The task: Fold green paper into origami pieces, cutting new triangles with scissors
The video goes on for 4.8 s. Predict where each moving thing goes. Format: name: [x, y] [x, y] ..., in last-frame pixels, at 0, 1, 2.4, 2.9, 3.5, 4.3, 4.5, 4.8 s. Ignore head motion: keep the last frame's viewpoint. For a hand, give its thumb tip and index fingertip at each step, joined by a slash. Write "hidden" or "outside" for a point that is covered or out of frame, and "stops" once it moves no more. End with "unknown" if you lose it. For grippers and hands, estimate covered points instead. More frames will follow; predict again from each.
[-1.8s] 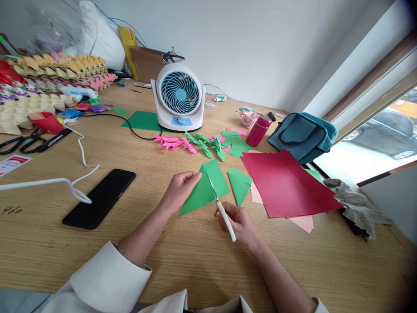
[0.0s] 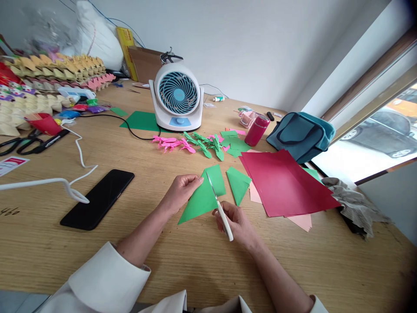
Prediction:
white-handled scissors: [219, 205] [222, 200] [275, 195] stops
folded green paper triangle: [200, 200] [202, 202] [175, 181] stops
green paper strip: hidden [221, 206] [223, 208] [219, 209] [221, 203] [224, 207] [229, 200] [241, 162]
left hand: [205, 178]/[191, 190] [206, 179]/[193, 191] [211, 197]/[215, 201] [212, 197]/[216, 199] [216, 203]/[215, 206] [209, 203]/[205, 207] [211, 198]/[208, 204] [211, 197]/[211, 202]
right hand: [212, 211]/[218, 220] [217, 207]/[220, 215] [222, 217]/[219, 201] [226, 219]/[216, 211] [224, 206]/[225, 193] [233, 203]/[232, 207] [240, 196]/[241, 200] [247, 166]/[248, 169]

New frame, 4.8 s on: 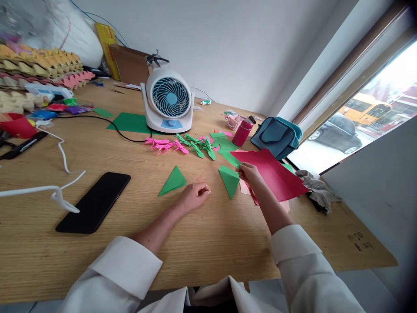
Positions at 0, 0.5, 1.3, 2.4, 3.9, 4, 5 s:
white-handled scissors: [262, 184] [262, 184] [262, 184] [262, 184] [262, 184] [262, 184] [256, 174]
folded green paper triangle: [229, 181] [229, 181] [214, 192] [207, 191] [213, 184] [212, 182] [204, 178]
green paper strip: [232, 160] [229, 148] [229, 148] [229, 148] [229, 148] [229, 148] hidden
left hand: [208, 192]/[208, 196] [208, 193]/[209, 198] [209, 183]/[205, 189] [198, 176]/[194, 184] [209, 186]/[214, 184] [208, 185]/[212, 182] [202, 180]/[203, 175]
right hand: [237, 164]/[238, 166] [233, 160]/[233, 164] [218, 185]/[222, 191] [210, 195]/[217, 203] [220, 182]/[221, 193] [228, 179]/[227, 184] [254, 179]/[257, 180]

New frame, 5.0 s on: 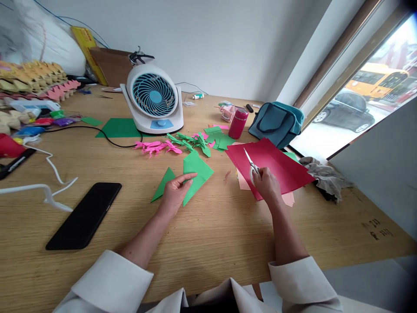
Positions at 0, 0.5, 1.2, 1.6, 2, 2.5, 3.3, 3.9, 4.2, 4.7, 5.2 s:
white-handled scissors: [253, 168] [231, 176] [217, 192] stops
left hand: [194, 181]/[196, 175] [189, 177]/[190, 171] [187, 177]/[189, 169] [190, 179]/[193, 171] [191, 180]/[193, 171] [191, 180]/[193, 171] [191, 180]/[190, 171] [191, 179]/[190, 172] [193, 181]/[193, 173] stops
right hand: [253, 172]/[256, 173] [225, 180]/[226, 185] [213, 198]/[221, 205] stops

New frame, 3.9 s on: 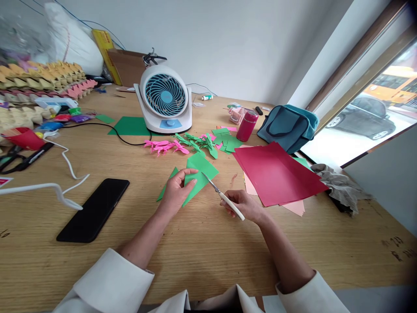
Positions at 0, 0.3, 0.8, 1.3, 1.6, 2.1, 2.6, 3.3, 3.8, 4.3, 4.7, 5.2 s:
folded green paper triangle: [198, 179] [200, 181] [202, 182] [202, 182] [205, 184] [204, 184] [200, 188] [200, 189] [202, 193] [201, 193] [200, 193] [203, 197]
left hand: [197, 181]/[197, 173] [199, 182]/[200, 175] [201, 184]/[202, 176] [201, 184]/[202, 177] [203, 186]/[205, 178] [202, 185]/[204, 179] [197, 179]/[198, 178] [200, 180]/[201, 179] [202, 183]/[204, 182] [202, 182]/[203, 180] [202, 182]/[203, 180] [203, 183]/[206, 182]

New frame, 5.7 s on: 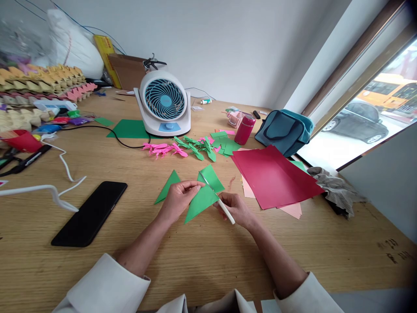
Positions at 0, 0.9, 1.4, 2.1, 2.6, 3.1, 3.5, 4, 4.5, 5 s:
white-handled scissors: [219, 200] [223, 191] [262, 177] [267, 184] stops
green paper strip: [212, 179] [219, 188] [219, 188] [222, 188] [219, 192] [226, 188] [234, 177] [232, 154] [228, 147] [228, 147]
right hand: [211, 204]/[220, 209] [218, 195]/[227, 202] [261, 182]/[263, 180] [224, 191]/[226, 186] [222, 198]/[223, 195] [227, 195]/[225, 187] [235, 184]/[236, 189] [229, 158]/[234, 161] [227, 156]/[227, 155] [222, 176]/[221, 177]

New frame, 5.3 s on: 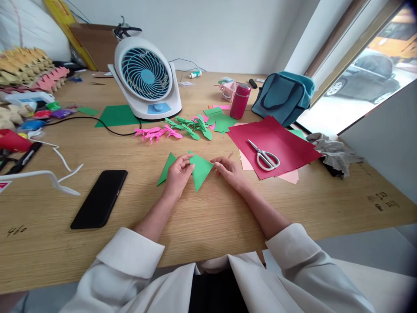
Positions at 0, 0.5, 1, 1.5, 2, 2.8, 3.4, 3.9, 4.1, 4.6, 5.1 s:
folded green paper triangle: [200, 170] [207, 163] [201, 161] [206, 160] [214, 169] [216, 173] [214, 175] [212, 178] [212, 179] [212, 178] [209, 170]
left hand: [197, 165]/[194, 155] [208, 173]/[203, 173] [202, 168]/[195, 171] [191, 160]/[185, 161] [204, 168]/[197, 167] [206, 172]/[201, 173] [200, 165]/[194, 169] [197, 165]/[193, 167] [197, 162]/[193, 167] [194, 160]/[195, 167] [201, 165]/[194, 169]
right hand: [214, 163]/[211, 166] [212, 167]/[218, 171] [210, 173]/[216, 176] [217, 172]/[221, 173] [212, 174]/[215, 175] [215, 167]/[222, 173] [215, 169]/[221, 175] [213, 173]/[220, 178] [213, 173]/[220, 179] [214, 172]/[220, 178] [215, 170]/[218, 173]

